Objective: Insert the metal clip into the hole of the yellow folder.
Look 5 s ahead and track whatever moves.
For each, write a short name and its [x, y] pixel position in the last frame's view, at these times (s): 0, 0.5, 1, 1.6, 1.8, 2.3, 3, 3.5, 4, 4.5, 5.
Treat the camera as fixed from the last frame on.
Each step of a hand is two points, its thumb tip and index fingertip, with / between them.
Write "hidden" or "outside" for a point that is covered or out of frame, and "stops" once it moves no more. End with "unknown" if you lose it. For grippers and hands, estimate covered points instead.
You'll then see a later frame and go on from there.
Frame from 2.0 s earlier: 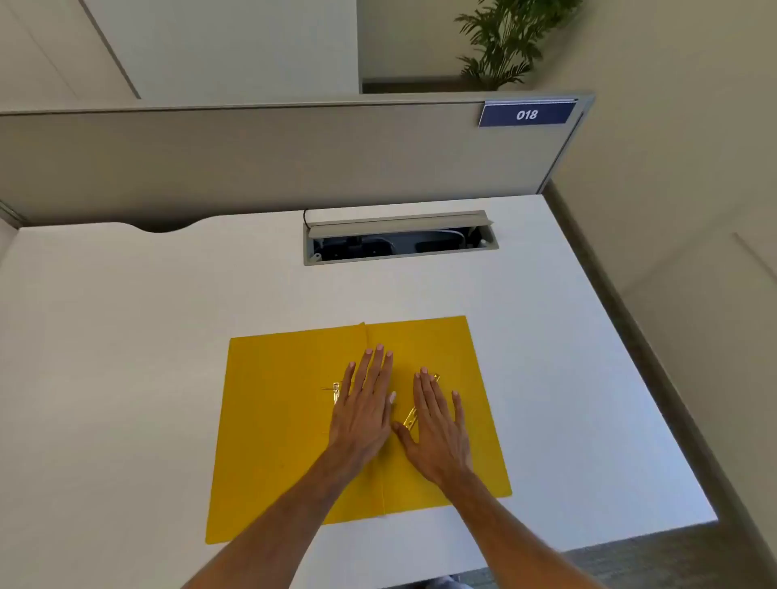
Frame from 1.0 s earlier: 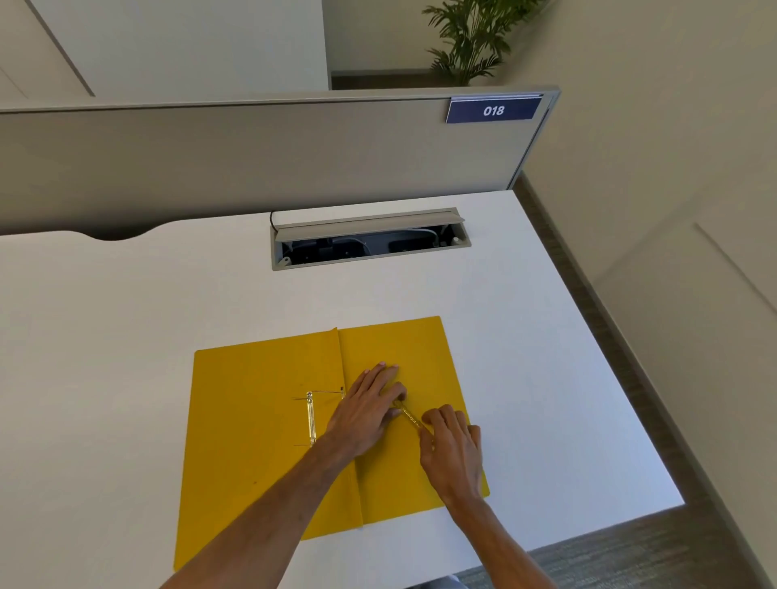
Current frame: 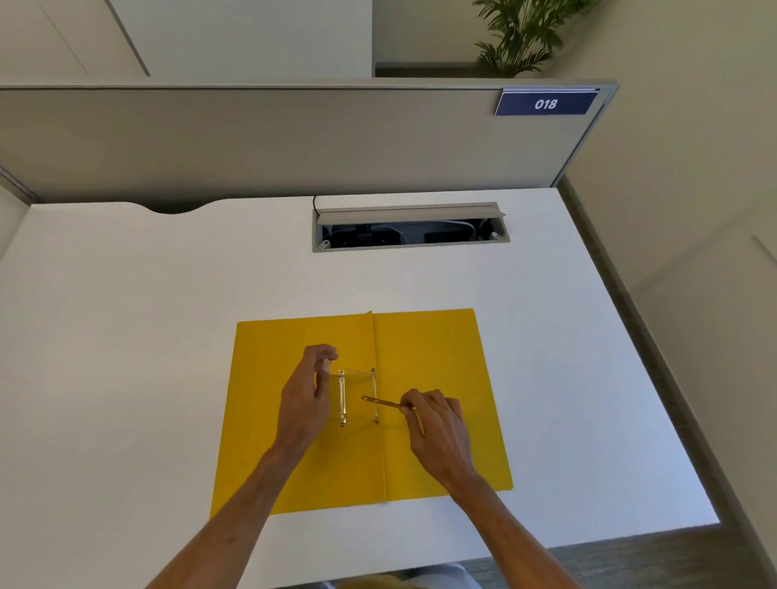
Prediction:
gold metal clip bar: [396, 404] [368, 405] [378, 396] [399, 392] [393, 395] [390, 393] [382, 394] [378, 399] stops
left hand: [326, 362]/[332, 350] [332, 390]/[343, 375] [356, 423]/[366, 382] [386, 425]/[387, 407] [380, 425]/[384, 407] [378, 424]/[382, 399] [350, 396]/[348, 373] [367, 380]/[372, 370] [371, 379]/[374, 373] stops
right hand: [407, 407]/[404, 407] [390, 407]/[382, 402] [394, 405]/[389, 402] [399, 400]/[401, 395] [391, 405]/[395, 399] [386, 403]/[391, 396] [384, 403]/[386, 395] [381, 407]/[381, 400] [383, 411]/[382, 406] stops

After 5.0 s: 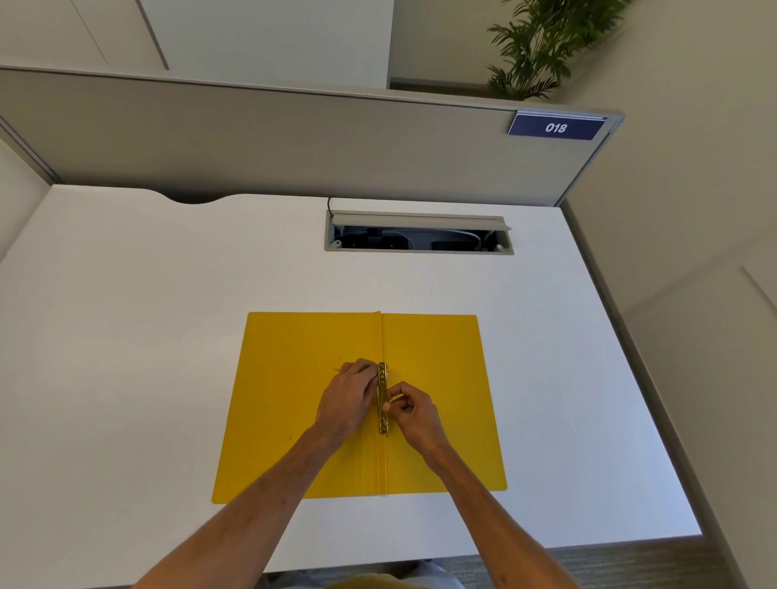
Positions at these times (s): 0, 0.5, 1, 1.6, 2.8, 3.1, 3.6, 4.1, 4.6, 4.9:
left hand: [376, 377]/[378, 374] [378, 376]/[379, 372] [388, 371]/[385, 366] [378, 365]/[380, 361] [380, 375]/[386, 367] [353, 383]/[356, 359] [368, 401]/[380, 381] [375, 404]/[381, 383] stops
right hand: [387, 406]/[386, 401] [385, 403]/[385, 401] [391, 401]/[390, 400] [389, 400]/[387, 400] [386, 400]/[385, 400] [387, 395]/[383, 397] [389, 395]/[387, 400] [397, 393]/[392, 397] [392, 408]/[391, 407] [392, 418]/[387, 413]

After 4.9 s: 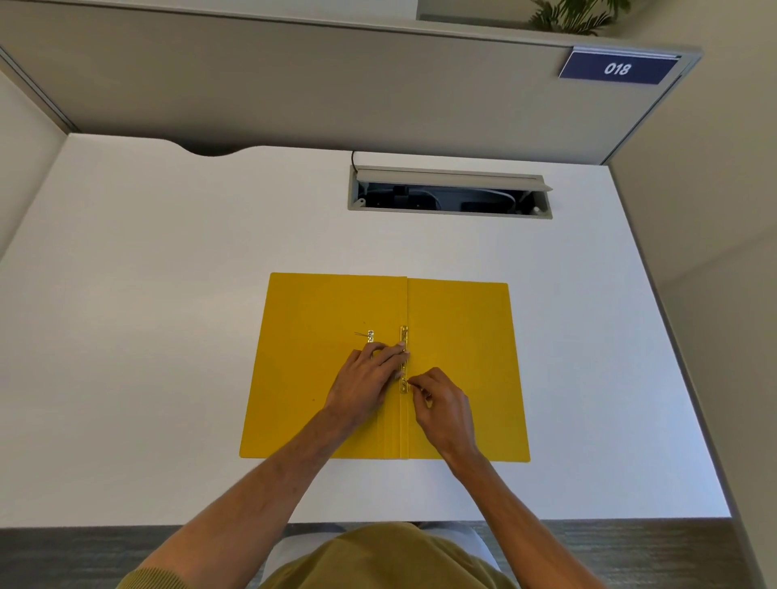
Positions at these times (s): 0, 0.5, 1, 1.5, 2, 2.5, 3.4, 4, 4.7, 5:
right hand: [415, 386]/[411, 380] [408, 393]/[401, 390] [418, 401]/[408, 399] [410, 406]/[409, 408] [440, 385]/[436, 383] [405, 328]/[401, 327] [403, 314]/[402, 315] [399, 314]/[398, 316] [414, 314]/[409, 317] [407, 314]/[410, 311]

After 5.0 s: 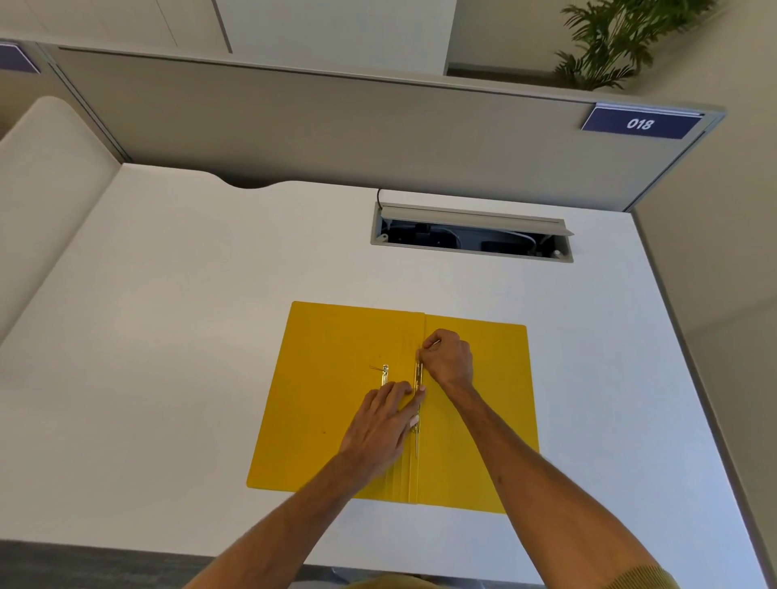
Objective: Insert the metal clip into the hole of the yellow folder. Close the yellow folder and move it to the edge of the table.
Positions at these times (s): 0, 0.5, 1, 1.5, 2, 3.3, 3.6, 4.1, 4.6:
yellow folder: [403, 404] [403, 404] [400, 408] [406, 416] [484, 403] [494, 411] [491, 410] [492, 402] [402, 368]
left hand: [411, 419]/[421, 385] [334, 405]/[321, 370] [286, 399]/[271, 379] [270, 340]/[299, 355] [456, 371]/[463, 350] [455, 419]/[445, 379] [444, 406]/[420, 381] [447, 394]/[427, 369] [346, 353]/[330, 339]
right hand: [423, 351]/[427, 348] [368, 381]/[363, 369] [328, 426]/[334, 383] [311, 397]/[328, 370] [493, 381]/[500, 361] [500, 440]/[511, 400] [507, 437]/[536, 403] [545, 409]/[574, 391] [460, 370]/[454, 362]

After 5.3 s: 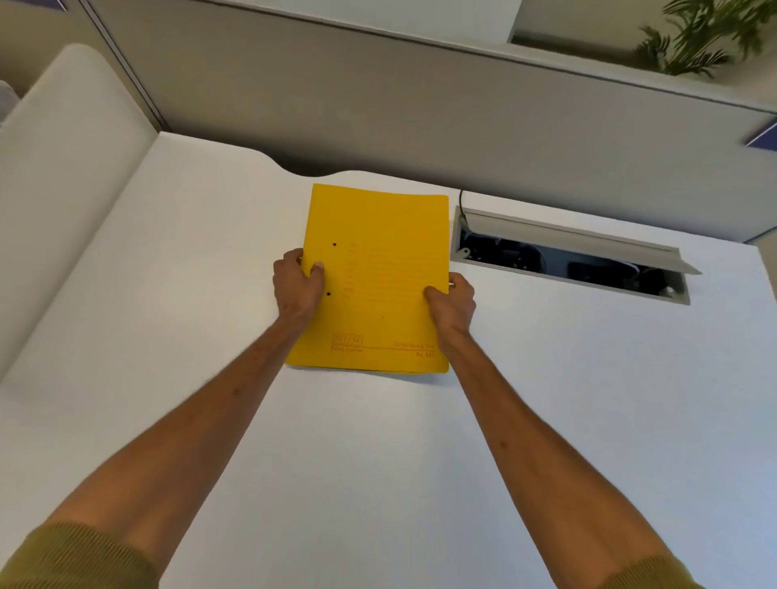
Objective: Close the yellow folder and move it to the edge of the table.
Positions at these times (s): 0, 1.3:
yellow folder: [375, 278] [379, 258]
left hand: [319, 262]/[302, 253] [352, 278]/[335, 249]
right hand: [431, 290]/[434, 281] [408, 286]/[422, 268]

